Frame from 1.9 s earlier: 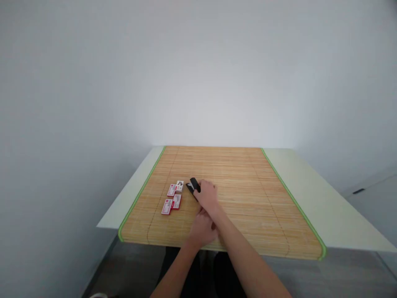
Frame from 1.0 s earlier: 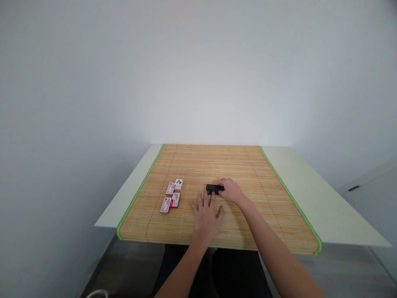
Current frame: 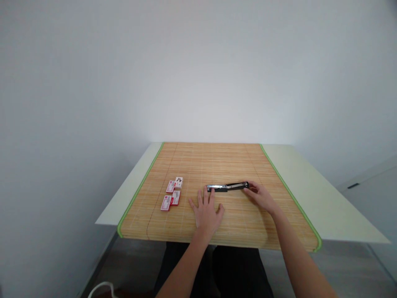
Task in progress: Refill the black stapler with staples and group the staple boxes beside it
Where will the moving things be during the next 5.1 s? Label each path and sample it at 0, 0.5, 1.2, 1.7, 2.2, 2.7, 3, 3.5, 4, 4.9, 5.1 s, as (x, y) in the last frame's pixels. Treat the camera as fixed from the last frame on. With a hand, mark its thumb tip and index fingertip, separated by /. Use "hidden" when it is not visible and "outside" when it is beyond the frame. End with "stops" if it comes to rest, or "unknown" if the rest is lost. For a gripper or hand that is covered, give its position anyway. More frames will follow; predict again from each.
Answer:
red and white staple box: (176, 198) (176, 198) (217, 205) (221, 207) (219, 206) (218, 207) (223, 207) (217, 207) (214, 208) (223, 208) (224, 209)
left hand: (221, 206)/(215, 189) (211, 206)/(207, 191) (217, 217)/(223, 210) (213, 212)/(213, 203) stops
right hand: (245, 189)/(243, 184) (249, 202)/(258, 191) (253, 205)/(255, 196) (232, 212)/(232, 208) (227, 211)/(227, 207) (227, 212)/(225, 203) (234, 212)/(232, 204) (219, 208)/(217, 205) (215, 208)/(215, 207) (236, 211)/(234, 202) (238, 213)/(236, 206)

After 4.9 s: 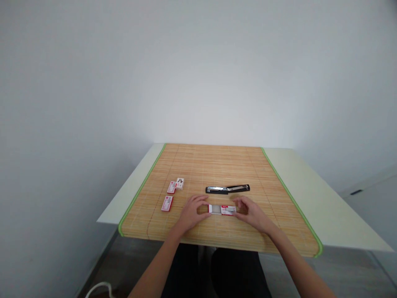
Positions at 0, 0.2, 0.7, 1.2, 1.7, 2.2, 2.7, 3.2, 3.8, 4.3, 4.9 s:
black stapler: (227, 190) (227, 190) (227, 190) (227, 190) (227, 190) (228, 198) (227, 198) (228, 199) (230, 199) (222, 197) (223, 197)
strip of metal staples: hidden hidden hidden hidden (222, 207) (217, 196) (216, 197) (216, 197) hidden hidden hidden
left hand: (210, 214)/(211, 205) (211, 215)/(211, 206) (216, 216)/(216, 206) (211, 203)/(209, 192) (213, 197)/(212, 190) (214, 203)/(214, 195) (214, 204)/(214, 196) (214, 204)/(214, 196) (214, 204)/(213, 196) (214, 204)/(213, 196) (211, 200)/(211, 189)
right hand: (236, 214)/(235, 205) (238, 216)/(236, 208) (229, 215)/(228, 209) (228, 211)/(226, 202) (223, 209)/(222, 207) (219, 197)/(217, 195) (218, 199)/(218, 196) (222, 203)/(221, 199) (252, 201)/(250, 189) (225, 195)/(225, 188) (230, 200)/(227, 194)

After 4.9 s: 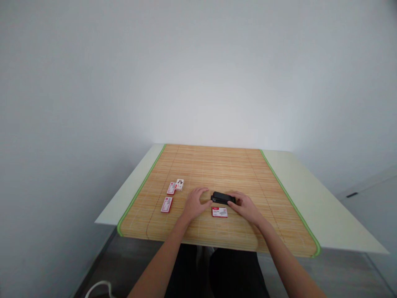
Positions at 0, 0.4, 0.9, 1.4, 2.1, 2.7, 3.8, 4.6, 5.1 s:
black stapler: (223, 199) (233, 203) (233, 204) (234, 205) (232, 205) (224, 207) stops
red staple box with white label: (167, 204) (167, 204) (167, 204) (167, 204) (167, 204) (167, 204) (167, 204) (213, 209) (218, 211)
left hand: (211, 202)/(211, 190) (207, 201)/(211, 195) (217, 215)/(214, 207) (210, 217)/(213, 201) (216, 221)/(212, 203) (218, 224)/(217, 205) (196, 211)/(194, 196) (212, 218)/(215, 204) (222, 221)/(224, 210)
right hand: (230, 202)/(226, 196) (234, 210)/(236, 201) (232, 213)/(235, 201) (233, 217)/(235, 199) (233, 218)/(234, 199) (228, 223)/(224, 215) (230, 224)/(230, 205) (230, 223)/(229, 206) (228, 223)/(227, 210)

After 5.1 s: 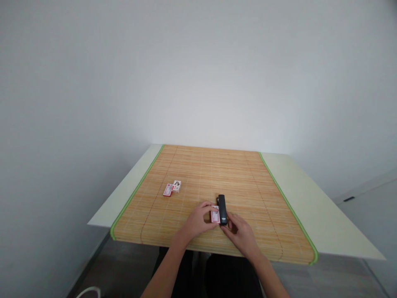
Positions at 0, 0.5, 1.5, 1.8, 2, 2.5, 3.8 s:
red staple box with white label: (168, 190) (168, 190) (172, 207) (194, 212) (209, 210) (216, 215) (216, 214)
left hand: (218, 225)/(220, 213) (219, 226)/(221, 211) (170, 212)/(173, 197) (191, 220)/(194, 204) (208, 221)/(211, 204) (216, 226)/(218, 209) (212, 225)/(210, 201)
right hand: (225, 227)/(224, 213) (224, 226)/(225, 213) (225, 226)/(226, 211) (225, 226)/(226, 211) (225, 226)/(226, 211) (224, 226)/(226, 221) (221, 226)/(226, 221)

